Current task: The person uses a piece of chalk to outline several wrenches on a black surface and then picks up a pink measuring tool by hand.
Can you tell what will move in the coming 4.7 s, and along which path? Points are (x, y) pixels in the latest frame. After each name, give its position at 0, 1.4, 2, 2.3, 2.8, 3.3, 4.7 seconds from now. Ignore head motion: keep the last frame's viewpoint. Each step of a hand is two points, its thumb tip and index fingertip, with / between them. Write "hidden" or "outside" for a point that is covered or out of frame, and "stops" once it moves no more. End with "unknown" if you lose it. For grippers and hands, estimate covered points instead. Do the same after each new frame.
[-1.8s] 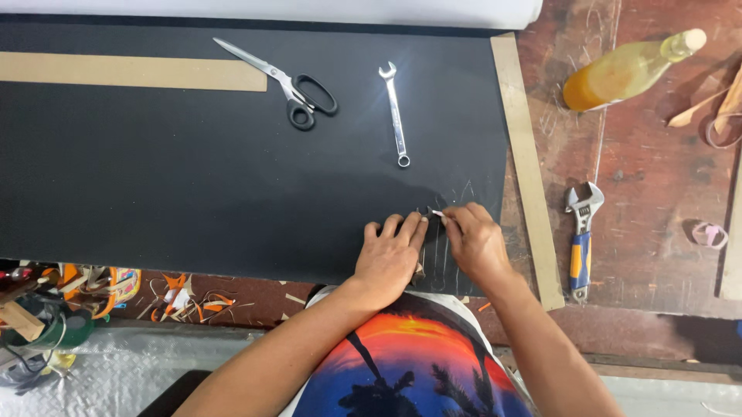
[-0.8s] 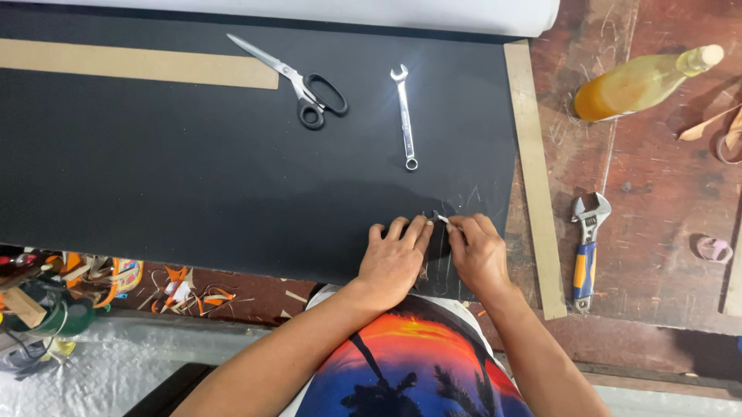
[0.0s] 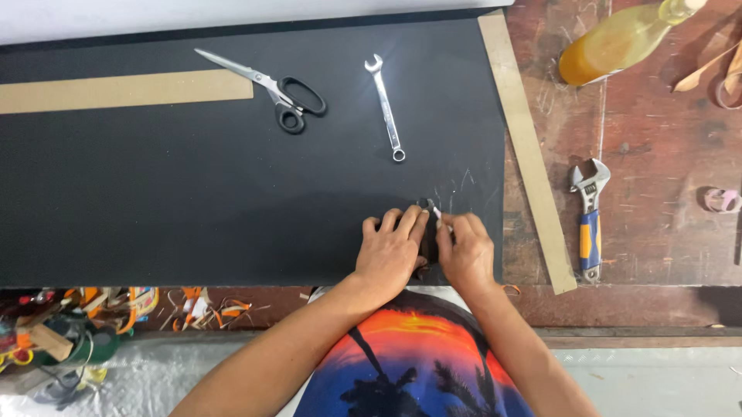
white chalk marking pencil with pink tip: (439, 215) (438, 245) (439, 229) (446, 215) (438, 229) (435, 271) (433, 254)
right hand: (441, 224)/(444, 221) (443, 250)/(442, 244) (441, 234)/(442, 230) (449, 219)/(453, 214) (440, 232)/(441, 229) (442, 277)/(440, 271) (441, 260)/(440, 255)

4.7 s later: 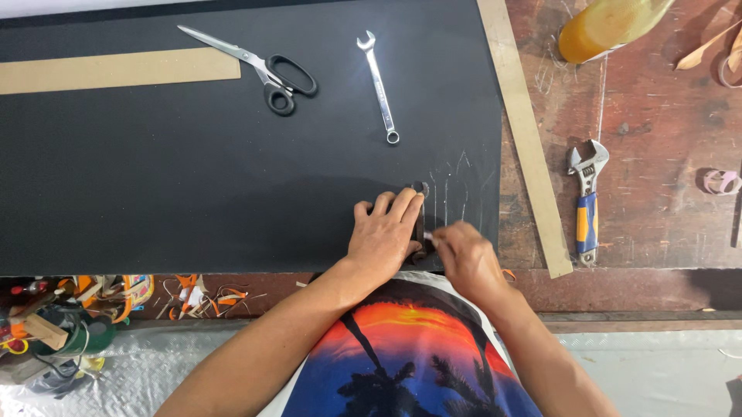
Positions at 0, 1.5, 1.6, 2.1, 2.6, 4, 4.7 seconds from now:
white chalk marking pencil with pink tip: (430, 236) (437, 266) (433, 269) (436, 262) (434, 264) (423, 261) (425, 267)
right hand: (438, 242)/(437, 237) (436, 270)/(439, 267) (434, 270)/(436, 269) (436, 268)/(437, 264) (434, 269)/(438, 266) (430, 272)/(431, 272) (426, 270)/(427, 265)

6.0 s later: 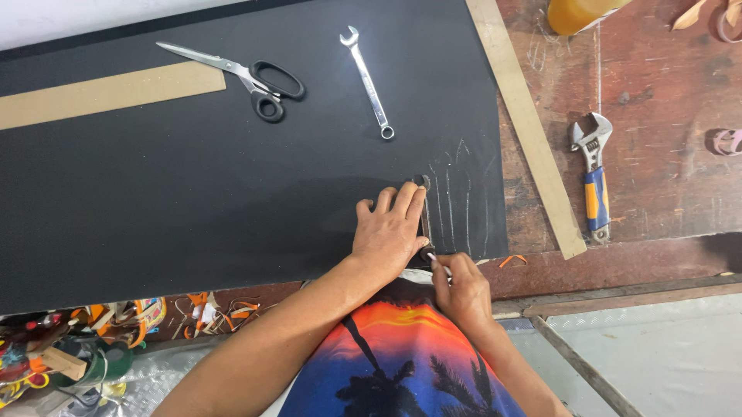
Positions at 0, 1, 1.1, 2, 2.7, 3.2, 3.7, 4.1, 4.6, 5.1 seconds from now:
white chalk marking pencil with pink tip: (439, 265) (506, 247) (509, 233) (430, 168) (432, 175) (429, 169) stops
left hand: (425, 244)/(420, 189) (425, 242)/(422, 187) (424, 241)/(421, 186) (420, 224)/(421, 185) (422, 227)/(422, 186) (424, 226)/(425, 189) (424, 224)/(424, 186) (424, 224)/(425, 186) (422, 227)/(425, 183) (426, 222)/(426, 186)
right hand: (436, 265)/(441, 263) (497, 250)/(499, 241) (502, 235)/(504, 225) (427, 169)/(429, 165) (429, 177)/(429, 174) (425, 169)/(428, 166) (424, 172)/(424, 170) (426, 164)/(427, 162) (425, 172)/(425, 169) (423, 174)/(425, 171)

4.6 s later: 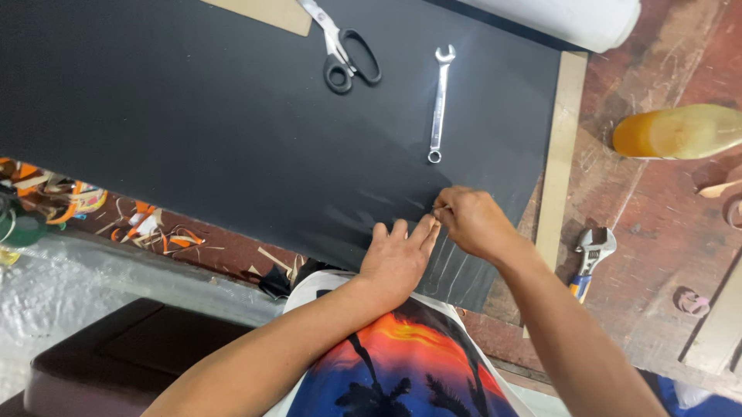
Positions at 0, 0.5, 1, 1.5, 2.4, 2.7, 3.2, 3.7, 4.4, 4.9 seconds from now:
white chalk marking pencil with pink tip: (442, 208) (443, 208) (436, 212) (443, 210) (457, 207) (457, 205) (456, 205) (485, 216) (508, 254) (516, 253)
right hand: (439, 210)/(440, 207) (436, 211)/(439, 208) (438, 211)/(440, 213) (437, 225)/(440, 218) (450, 211)/(451, 206) (454, 197)/(457, 210) (459, 192)/(459, 210) (504, 200)/(483, 214) (494, 264)/(539, 248) (516, 253)/(543, 240)

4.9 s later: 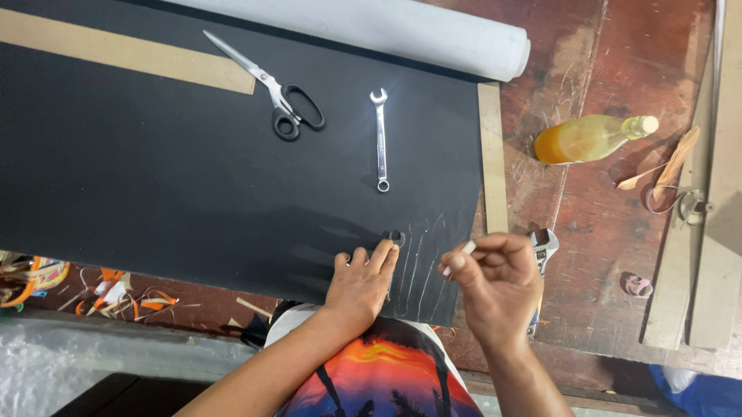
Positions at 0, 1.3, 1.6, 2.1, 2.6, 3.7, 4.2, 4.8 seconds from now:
white chalk marking pencil with pink tip: (459, 257) (476, 281) (463, 282) (459, 289) (454, 278) (457, 271) (452, 270) (452, 277)
left hand: (384, 288)/(393, 245) (381, 294)/(394, 248) (415, 287)/(415, 251) (470, 298)/(476, 276) (466, 293)/(457, 282) (462, 283)/(462, 274) (455, 271)/(461, 269) (446, 269)/(464, 273)
right hand: (458, 256)/(479, 243) (488, 269)/(481, 275) (475, 270)/(467, 275) (471, 272)/(460, 280) (467, 284)/(458, 279) (480, 273)/(464, 275) (465, 285)/(465, 280) (471, 283)/(473, 275)

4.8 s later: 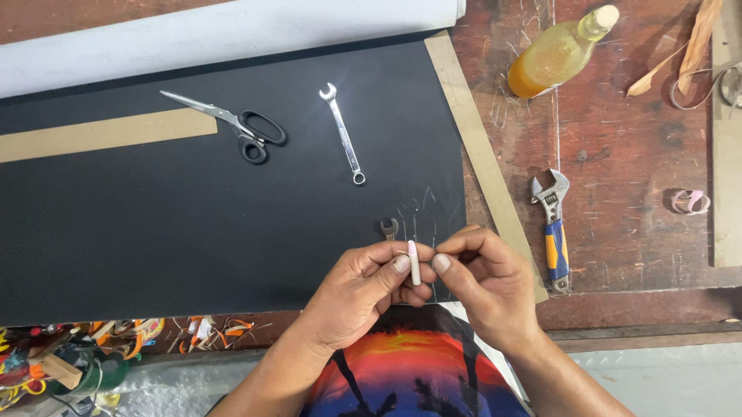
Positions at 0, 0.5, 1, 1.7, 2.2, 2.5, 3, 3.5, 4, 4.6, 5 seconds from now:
left hand: (403, 257)/(429, 254) (412, 262)/(427, 250) (424, 266)/(426, 245) (418, 264)/(420, 241) (418, 262)/(419, 243) (414, 262)/(414, 242) (425, 279)/(422, 258) (424, 281)/(422, 263) (424, 285)/(429, 257) (416, 280)/(420, 249) (415, 281)/(411, 257)
right hand: (442, 262)/(441, 254) (442, 264)/(441, 252) (440, 258)/(434, 247) (440, 260)/(429, 256) (431, 268)/(425, 262) (448, 270)/(463, 257) (423, 276)/(446, 242) (422, 276)/(434, 250) (429, 277)/(442, 246) (426, 283)/(436, 255) (425, 295)/(433, 265)

